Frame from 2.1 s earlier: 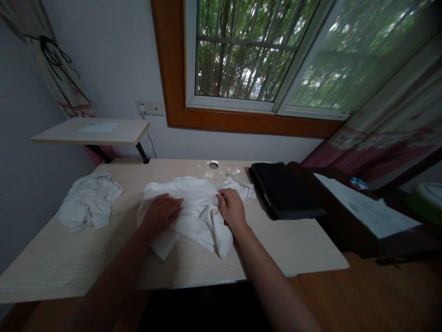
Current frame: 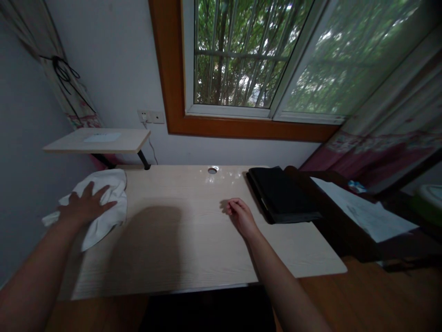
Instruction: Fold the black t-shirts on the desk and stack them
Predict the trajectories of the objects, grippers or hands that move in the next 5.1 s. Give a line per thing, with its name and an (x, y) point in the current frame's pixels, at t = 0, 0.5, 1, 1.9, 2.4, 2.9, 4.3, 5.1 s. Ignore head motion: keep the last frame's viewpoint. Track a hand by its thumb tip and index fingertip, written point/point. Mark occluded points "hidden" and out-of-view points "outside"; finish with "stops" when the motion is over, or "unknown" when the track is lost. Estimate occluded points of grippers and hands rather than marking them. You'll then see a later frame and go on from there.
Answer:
black Nike t-shirt: (276, 192) (276, 192) (276, 192) (276, 191) (270, 189) (202, 198) (187, 204) (195, 205)
left hand: (116, 196)/(107, 186) (114, 197)/(111, 190) (161, 205)/(164, 200) (156, 206)/(159, 199) (156, 206)/(161, 201) (152, 203)/(151, 192) (167, 212)/(172, 211) (174, 221)/(180, 204)
right hand: (231, 202)/(230, 204) (228, 203)/(226, 205) (253, 195)/(252, 187) (270, 198)/(268, 191) (265, 197)/(264, 190) (220, 196)/(217, 193) (175, 233)/(178, 213) (215, 202)/(212, 197)

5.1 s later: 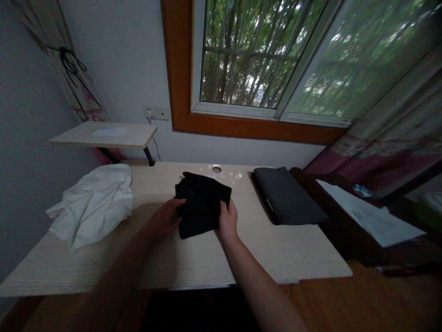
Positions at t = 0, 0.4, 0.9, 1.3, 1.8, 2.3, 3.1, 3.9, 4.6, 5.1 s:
black Nike t-shirt: (201, 203) (211, 204) (207, 204) (201, 204) (201, 205) (204, 207) (204, 206) (202, 207) (201, 208) (197, 207)
left hand: (180, 218)/(186, 201) (180, 217)/(190, 210) (160, 198)/(165, 194) (136, 195)/(139, 191) (186, 223)/(192, 210) (170, 206)/(176, 200) (147, 198)/(144, 195) (175, 208)/(179, 203) (162, 199)/(165, 196) (159, 198)/(164, 195)
right hand: (222, 201)/(218, 196) (252, 202)/(260, 198) (210, 212)/(202, 211) (201, 216)/(203, 210) (212, 207)/(210, 207) unknown

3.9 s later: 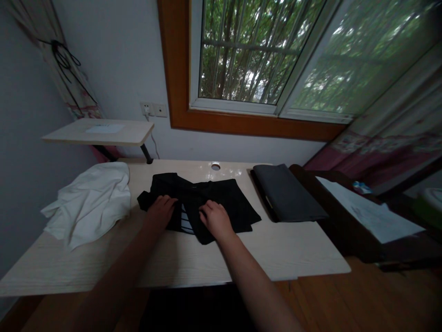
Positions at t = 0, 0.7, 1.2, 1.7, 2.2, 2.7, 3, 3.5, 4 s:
black Nike t-shirt: (200, 205) (199, 206) (195, 205) (200, 189) (200, 200) (199, 203) (198, 211) stops
left hand: (173, 206)/(178, 201) (160, 198)/(162, 194) (157, 197)/(161, 193) (138, 160)/(138, 154) (165, 172)/(170, 170) (189, 205)/(189, 196) (188, 206)/(189, 207) (189, 208)/(190, 208) (193, 202)/(193, 196)
right hand: (201, 214)/(200, 210) (201, 212)/(203, 210) (230, 194)/(224, 189) (268, 159)/(270, 154) (234, 174)/(232, 173) (212, 209)/(209, 203) (211, 211)/(208, 210) (204, 206)/(200, 201) (208, 193)/(206, 194)

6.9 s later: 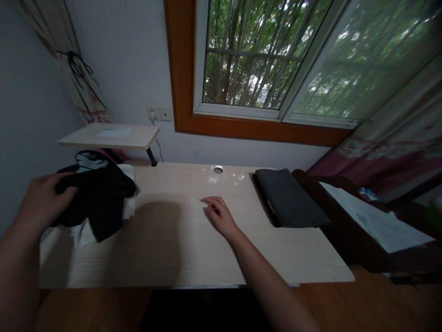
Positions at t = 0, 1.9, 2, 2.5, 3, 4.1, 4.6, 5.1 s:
folded dark gray t-shirt: (289, 198) (289, 198) (289, 198) (289, 198) (289, 198) (289, 197) (280, 196) (211, 214)
right hand: (208, 208)/(203, 200) (221, 204)/(219, 200) (222, 204)/(219, 199) (222, 202)/(221, 198) (254, 195)/(257, 194) (284, 202)/(267, 199) (269, 196)/(253, 200) (235, 194)/(229, 197)

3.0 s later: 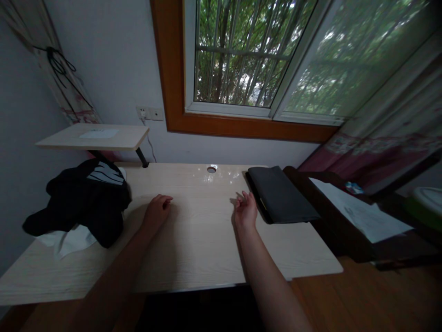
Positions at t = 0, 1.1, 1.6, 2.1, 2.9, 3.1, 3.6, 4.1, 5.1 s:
folded dark gray t-shirt: (280, 195) (281, 194) (271, 193) (203, 215) (204, 213) (204, 212) (191, 208) stops
left hand: (168, 205)/(173, 201) (168, 207)/(172, 203) (167, 208)/(172, 204) (157, 203)/(161, 198) (166, 209)/(173, 206) (166, 208)/(173, 206) (163, 206)/(169, 203) (159, 204)/(165, 197) (173, 210)/(177, 197)
right hand: (247, 193)/(249, 192) (276, 199)/(260, 196) (261, 194)/(246, 198) (228, 194)/(222, 196) (217, 199)/(216, 193) (215, 198)/(214, 192) (200, 192)/(199, 184) (200, 203)/(200, 189) (203, 235)/(198, 219)

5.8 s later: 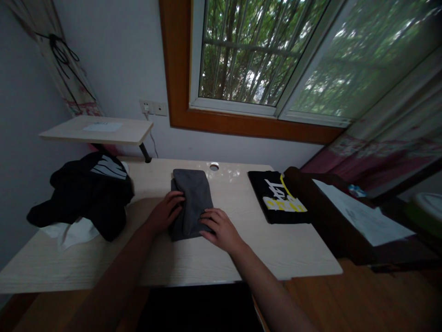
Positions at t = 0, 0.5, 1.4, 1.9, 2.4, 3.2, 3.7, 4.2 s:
left hand: (180, 208)/(185, 201) (175, 201)/(180, 196) (175, 205)/(177, 207) stops
right hand: (201, 234)/(197, 223) (215, 215)/(209, 211) (209, 229)/(203, 219) (207, 230)/(200, 221) (208, 230)/(200, 221) (208, 229)/(201, 220) (208, 230)/(200, 221) (204, 230)/(200, 223)

